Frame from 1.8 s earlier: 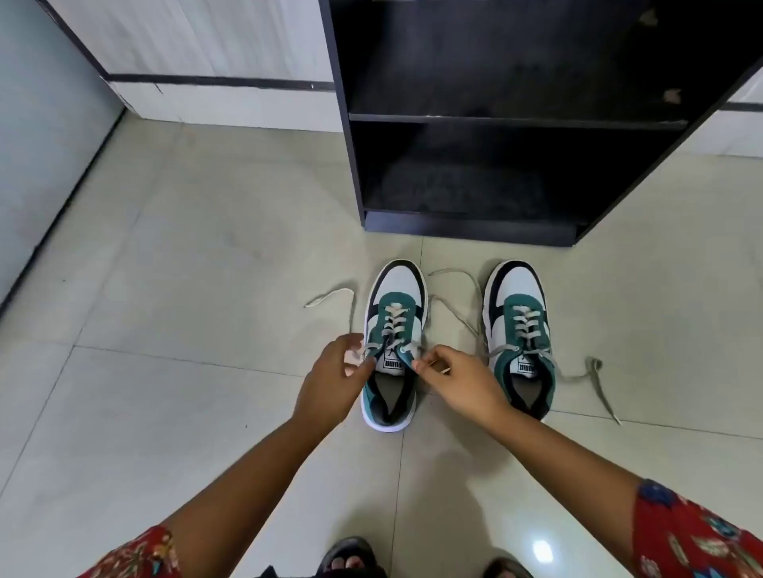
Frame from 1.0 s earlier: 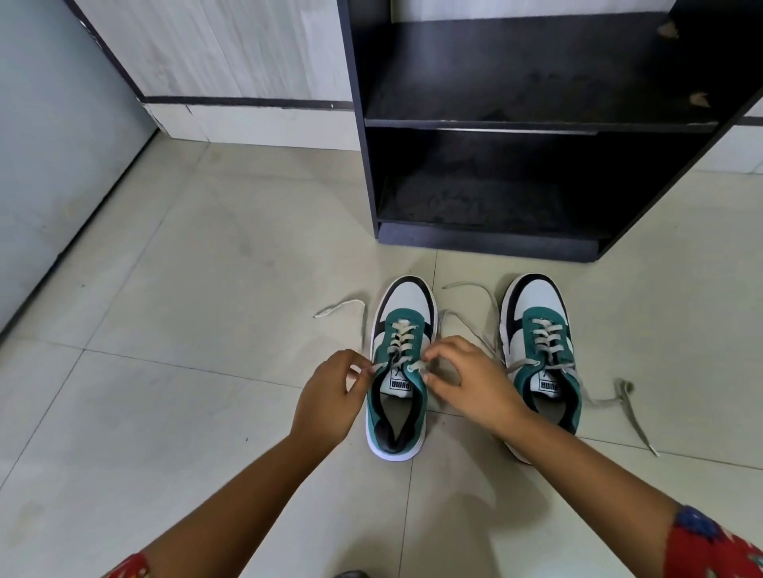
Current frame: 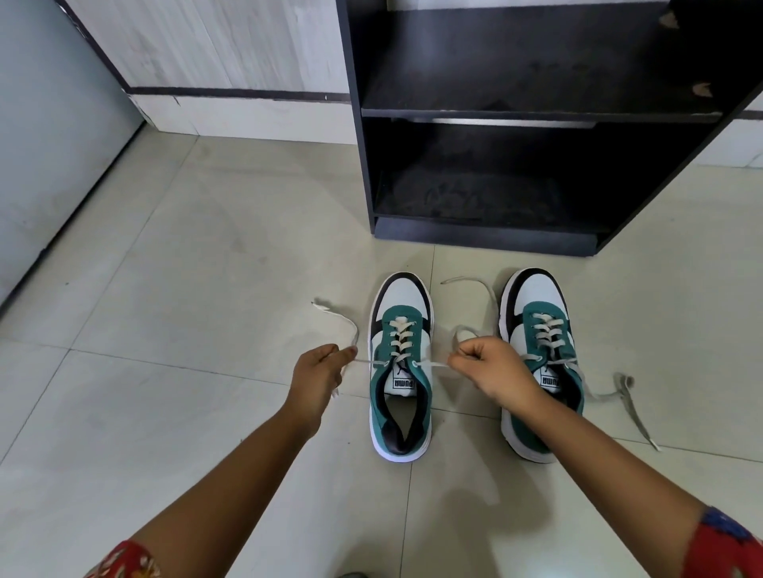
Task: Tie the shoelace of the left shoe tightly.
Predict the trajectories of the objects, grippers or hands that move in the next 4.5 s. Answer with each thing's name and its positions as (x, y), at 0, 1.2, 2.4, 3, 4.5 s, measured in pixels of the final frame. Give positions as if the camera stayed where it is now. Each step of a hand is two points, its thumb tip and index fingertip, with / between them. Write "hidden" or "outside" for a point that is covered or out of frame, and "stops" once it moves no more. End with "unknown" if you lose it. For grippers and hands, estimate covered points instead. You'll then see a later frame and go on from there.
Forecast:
left hand: (355, 350)/(341, 370) (379, 348)/(394, 349) (362, 356)/(376, 354) (389, 330)/(408, 322) (314, 375)/(307, 351)
right hand: (448, 357)/(477, 372) (448, 347)/(444, 353) (432, 358)/(425, 358) (396, 335)/(379, 338) (458, 373)/(454, 349)

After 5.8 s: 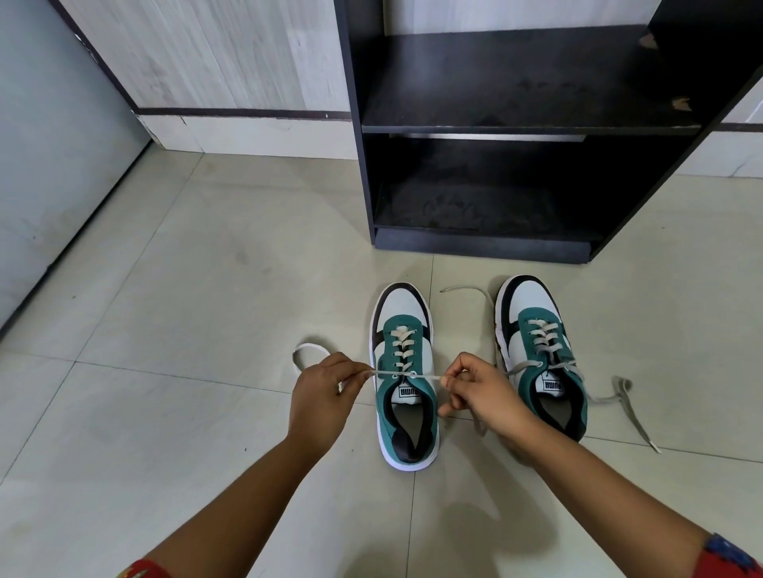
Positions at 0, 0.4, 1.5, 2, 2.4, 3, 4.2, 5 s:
left hand: (368, 369)/(373, 371) (368, 369)/(372, 369) (365, 346)/(367, 362) (379, 339)/(401, 353) (399, 352)/(406, 335) (401, 352)/(395, 356) (389, 356)/(377, 362) (347, 353)/(341, 363)
right hand: (445, 381)/(449, 386) (447, 386)/(451, 392) (450, 346)/(449, 365) (436, 341)/(422, 356) (417, 359)/(422, 346) (428, 340)/(420, 352) (422, 365)/(403, 362) (449, 370)/(455, 384)

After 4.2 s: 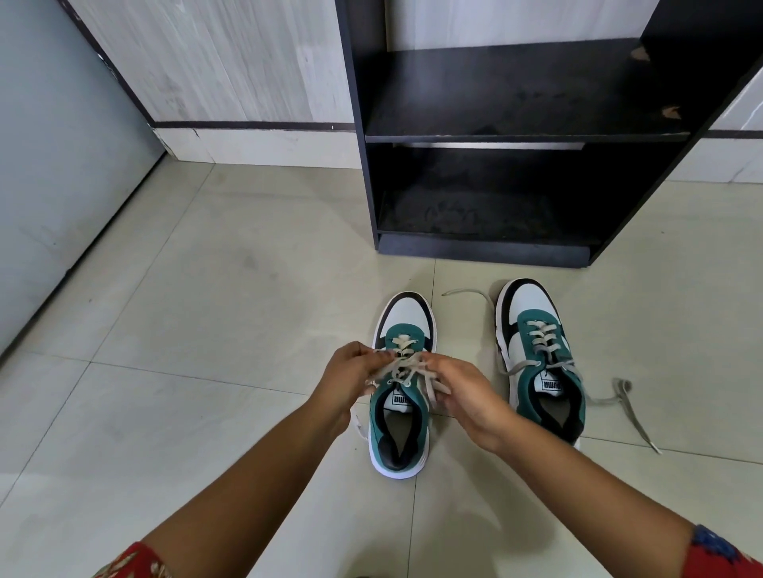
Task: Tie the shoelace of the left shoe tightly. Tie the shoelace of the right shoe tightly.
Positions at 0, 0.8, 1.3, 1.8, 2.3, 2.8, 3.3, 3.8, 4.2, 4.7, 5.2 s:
teal, white and black laced sneaker: (402, 384) (404, 384) (401, 385) (391, 369) stops
left hand: (391, 354)/(379, 360) (351, 353)/(345, 362) (345, 350)/(354, 364) (370, 343)/(352, 322) (520, 349)/(524, 337) (527, 357)/(524, 350) (547, 348)/(522, 360) (499, 354)/(486, 363) (500, 350)/(484, 361) (521, 345)/(531, 348) (502, 343)/(517, 355)
right hand: (422, 363)/(404, 360) (449, 369)/(455, 382) (436, 381)/(439, 375) (438, 367)/(435, 351) (602, 370)/(593, 356) (582, 371)/(581, 371) (551, 365)/(574, 389) (584, 380)/(612, 401) (575, 384)/(591, 407) (581, 359)/(570, 377) (576, 375)/(574, 371)

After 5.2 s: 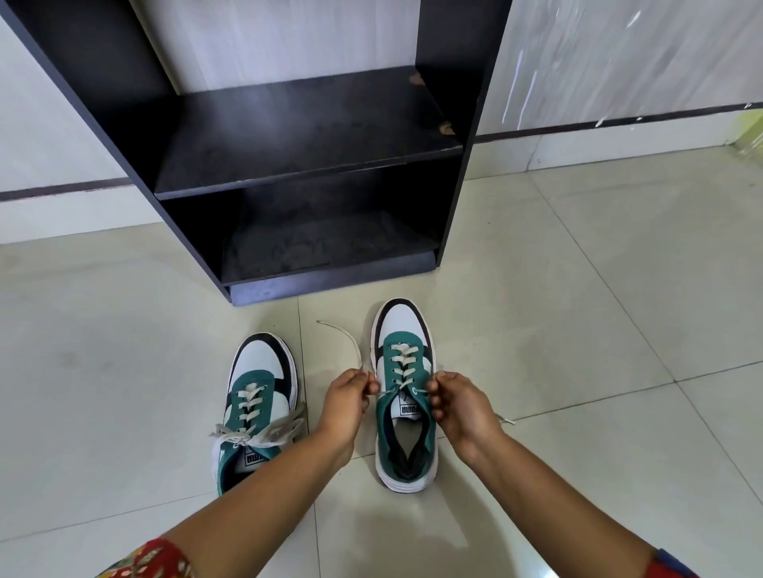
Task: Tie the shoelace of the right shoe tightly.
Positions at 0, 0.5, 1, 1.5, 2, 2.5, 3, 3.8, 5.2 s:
left hand: (365, 373)/(377, 383) (397, 340)/(395, 349) (388, 333)/(386, 350) (340, 340)/(316, 373) (353, 375)/(375, 347) (385, 359)/(387, 354) (385, 379)/(393, 360) (385, 382)/(384, 377) (367, 360)/(383, 386)
right hand: (437, 381)/(432, 380) (412, 332)/(403, 351) (408, 357)/(404, 321) (457, 310)/(437, 332) (478, 401)/(489, 398) (451, 399)/(447, 388) (436, 399)/(431, 388) (414, 401)/(422, 399) (436, 365)/(427, 385)

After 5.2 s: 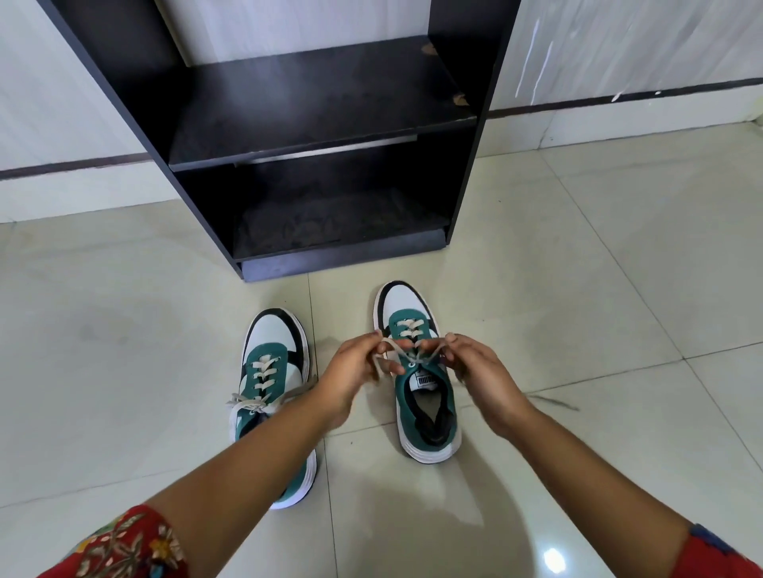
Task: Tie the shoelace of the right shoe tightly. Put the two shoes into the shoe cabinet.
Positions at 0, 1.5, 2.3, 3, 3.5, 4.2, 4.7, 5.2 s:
left hand: (379, 333)/(395, 357) (417, 348)/(407, 346) (399, 354)/(382, 348) (377, 331)/(382, 341) (392, 324)/(374, 357) (389, 341)/(372, 360) (361, 345)/(349, 354) (295, 470)/(261, 439)
right hand: (447, 337)/(438, 356) (430, 331)/(425, 339) (432, 339)/(433, 356) (458, 364)/(457, 368) (453, 333)/(459, 360) (460, 352)/(475, 369) (473, 357)/(462, 377) (420, 455)/(422, 410)

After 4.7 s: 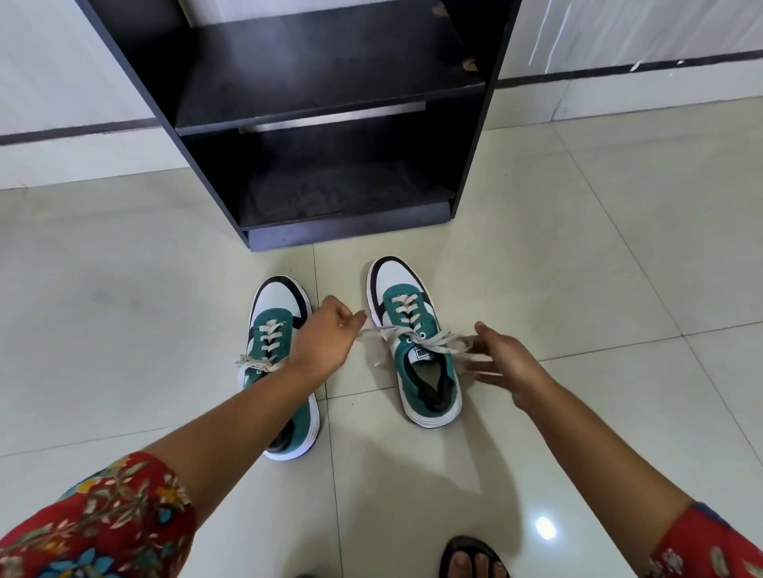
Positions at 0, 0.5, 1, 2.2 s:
teal, white and black laced sneaker: (278, 366) (277, 368) (287, 363) outside
teal, white and black laced sneaker: (414, 341) (409, 341) (384, 338) outside
left hand: (364, 310)/(352, 319) (300, 423)/(268, 394) (311, 422)/(291, 416) outside
right hand: (473, 325)/(461, 344) (417, 414)/(421, 374) (390, 395)/(391, 362) outside

